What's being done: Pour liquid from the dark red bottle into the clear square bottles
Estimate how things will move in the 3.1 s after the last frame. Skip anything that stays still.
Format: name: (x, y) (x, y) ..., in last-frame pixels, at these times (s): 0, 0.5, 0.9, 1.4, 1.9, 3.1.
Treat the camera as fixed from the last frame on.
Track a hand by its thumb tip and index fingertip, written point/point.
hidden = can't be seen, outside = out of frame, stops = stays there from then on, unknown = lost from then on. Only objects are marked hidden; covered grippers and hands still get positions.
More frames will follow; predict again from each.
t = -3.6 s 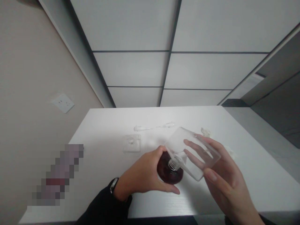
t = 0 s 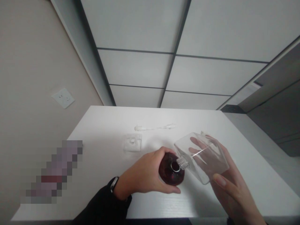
clear square bottle: (202, 157) (207, 159) (215, 165) (168, 137) (156, 136) (174, 159)
left hand: (181, 198)/(176, 157) (178, 197)/(174, 156) (132, 157)/(125, 134) (132, 150)/(130, 133) (131, 153)/(130, 135) (145, 148)/(148, 130)
right hand: (210, 171)/(206, 138) (216, 165)/(189, 146) (218, 168)/(197, 151) (168, 139)/(168, 133) (163, 150)/(159, 133) (159, 174)/(171, 155)

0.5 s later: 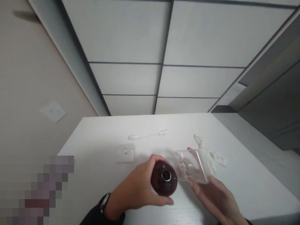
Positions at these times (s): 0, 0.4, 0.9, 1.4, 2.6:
clear square bottle: (190, 166) (200, 171) (156, 147) (146, 145) (160, 169)
left hand: (173, 209)/(167, 163) (123, 169)/(116, 145) (126, 162)/(123, 143) (125, 164)/(124, 145) (140, 157)/(141, 139)
right hand: (206, 170)/(182, 151) (210, 172)/(190, 156) (161, 147)/(161, 140) (158, 158)/(152, 141) (154, 184)/(165, 163)

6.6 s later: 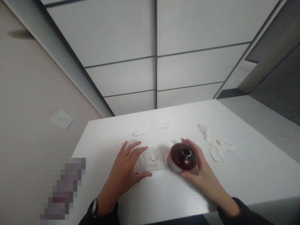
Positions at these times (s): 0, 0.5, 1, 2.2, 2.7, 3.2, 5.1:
dark red bottle: (182, 158) (190, 162) (198, 163) (178, 156) (178, 156) (180, 155) (180, 155)
left hand: (152, 172)/(146, 148) (152, 177)/(150, 162) (145, 170)/(142, 174) (135, 165)/(129, 185) (134, 164)/(129, 186) unknown
right hand: (180, 171)/(187, 141) (179, 171)/(190, 152) (190, 169)/(198, 151) (188, 162)/(179, 145) (191, 161)/(180, 145) (194, 160)/(181, 146) (199, 159)/(181, 147)

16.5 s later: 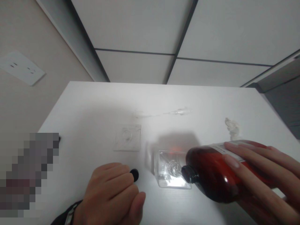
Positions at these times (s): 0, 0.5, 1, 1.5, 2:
left hand: (137, 188)/(124, 212) (137, 182)/(124, 212) stops
right hand: (241, 186)/(234, 164) (239, 185)/(227, 168) (242, 183)/(233, 164) (242, 183)/(234, 165) (242, 179)/(235, 164)

